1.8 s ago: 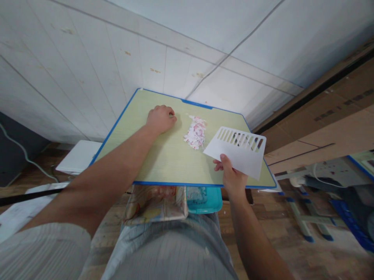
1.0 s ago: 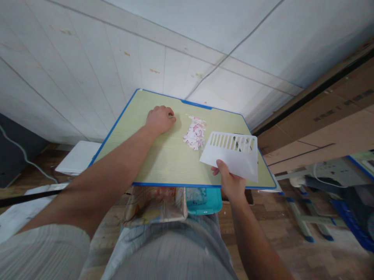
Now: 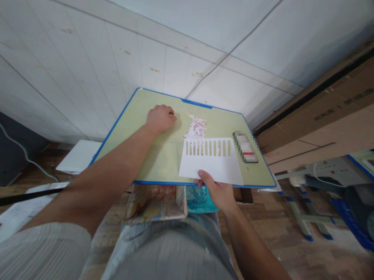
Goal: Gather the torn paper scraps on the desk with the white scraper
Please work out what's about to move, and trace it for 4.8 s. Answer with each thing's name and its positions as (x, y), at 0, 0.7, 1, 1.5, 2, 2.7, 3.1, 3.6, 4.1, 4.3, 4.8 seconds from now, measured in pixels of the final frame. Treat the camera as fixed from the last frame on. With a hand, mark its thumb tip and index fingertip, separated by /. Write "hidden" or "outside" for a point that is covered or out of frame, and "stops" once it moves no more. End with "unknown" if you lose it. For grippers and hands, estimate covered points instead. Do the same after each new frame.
white slotted plastic scraper: (210, 160) (205, 161) (204, 161) (251, 152) (235, 151) (214, 157) (231, 158) (229, 159) (228, 160) (230, 157) (231, 150)
tiny white paper scrap: hidden hidden hidden (204, 154) (203, 157) (184, 172) (201, 179) (201, 180) (200, 171) (200, 167) (199, 158)
right hand: (198, 169)/(200, 185) (192, 172)/(193, 186) (193, 172)/(194, 187) (235, 152)/(234, 158) (221, 156)/(220, 168) (202, 165)/(205, 181) (220, 167)/(225, 179) (219, 168)/(224, 179) (219, 169)/(223, 180) (220, 165)/(224, 177) (218, 155)/(218, 165)

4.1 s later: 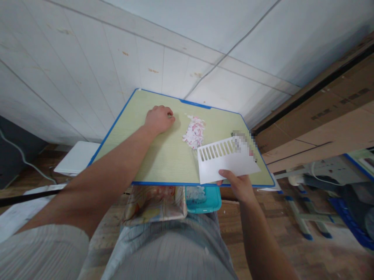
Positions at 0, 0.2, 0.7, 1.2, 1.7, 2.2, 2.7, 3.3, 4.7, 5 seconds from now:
white slotted plastic scraper: (227, 159) (228, 157) (229, 149) (229, 155) (229, 158) (227, 157) (228, 160) (253, 153) (233, 161) (233, 163)
tiny white paper scrap: (199, 171) (199, 167) (198, 158) (199, 172) (199, 179) (201, 183) (202, 187) (218, 151) (206, 184) (206, 187)
right hand: (217, 169)/(221, 180) (218, 165)/(222, 176) (217, 155)/(217, 165) (218, 165)/(223, 176) (219, 168)/(225, 179) (217, 167)/(221, 176) (219, 169)/(225, 179) (236, 153)/(235, 159) (224, 169)/(228, 178) (224, 170)/(229, 179)

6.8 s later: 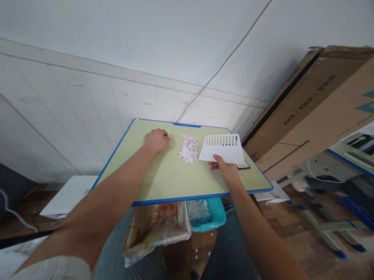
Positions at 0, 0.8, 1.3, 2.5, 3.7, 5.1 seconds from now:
white slotted plastic scraper: (222, 149) (221, 151) (221, 152) (230, 151) (202, 167) (222, 156)
right hand: (212, 155)/(213, 157) (210, 157)/(209, 166) (210, 159)/(211, 168) (213, 160)/(215, 168) (192, 179)/(197, 190) (212, 164)/(213, 173)

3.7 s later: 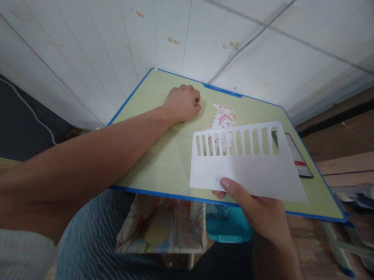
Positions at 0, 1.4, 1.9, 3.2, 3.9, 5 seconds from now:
white slotted plastic scraper: (243, 161) (279, 150) (283, 152) (281, 157) (282, 157) (277, 159)
small square paper scrap: hidden (220, 157) (223, 160) (225, 176) (224, 178) (229, 190)
right hand: (221, 175)/(224, 191) (255, 158)/(251, 170) (258, 161)/(258, 175) (262, 167)/(264, 184) (260, 169)/(264, 187) (260, 173)/(263, 185)

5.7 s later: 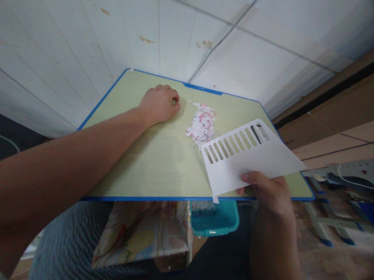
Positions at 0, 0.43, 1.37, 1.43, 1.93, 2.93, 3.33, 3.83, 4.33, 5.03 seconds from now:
white slotted plastic scraper: (247, 157) (249, 158) (255, 148) (256, 149) (256, 147) (230, 164) (258, 154) (258, 150) (259, 153) (252, 158)
small printed paper scrap: hidden hidden (207, 171) (209, 175) (212, 180) (212, 180) (212, 180) (212, 178) (217, 186) (221, 200)
right hand: (238, 174)/(244, 183) (241, 174)/(245, 183) (239, 161)/(244, 174) (240, 162)/(246, 173) (238, 159)/(242, 176) (209, 186)/(211, 200) (234, 169)/(241, 177) (239, 164)/(248, 175) (242, 166)/(248, 176) (243, 173)/(249, 177)

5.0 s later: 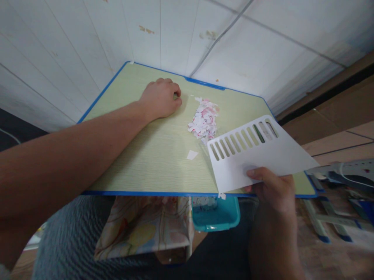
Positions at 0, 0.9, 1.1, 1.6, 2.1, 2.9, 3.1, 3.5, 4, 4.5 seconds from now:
white slotted plastic scraper: (255, 155) (248, 140) (252, 142) (259, 152) (257, 149) (264, 144) (268, 141) (261, 134) (252, 149) (256, 153)
diamond-shaped white paper scrap: (192, 155) (192, 155) (196, 156) (215, 187) (216, 189) hidden hidden hidden hidden hidden
red-marked paper scrap: hidden hidden hidden hidden hidden hidden hidden (210, 142) (202, 164) (205, 176)
right hand: (245, 170)/(251, 173) (226, 153)/(225, 173) (230, 153)/(230, 171) (244, 165)/(250, 174) (242, 165)/(249, 176) (246, 155)/(251, 163) (247, 148)/(248, 153) (239, 140)/(236, 150) (233, 160)/(236, 178) (236, 164)/(242, 183)

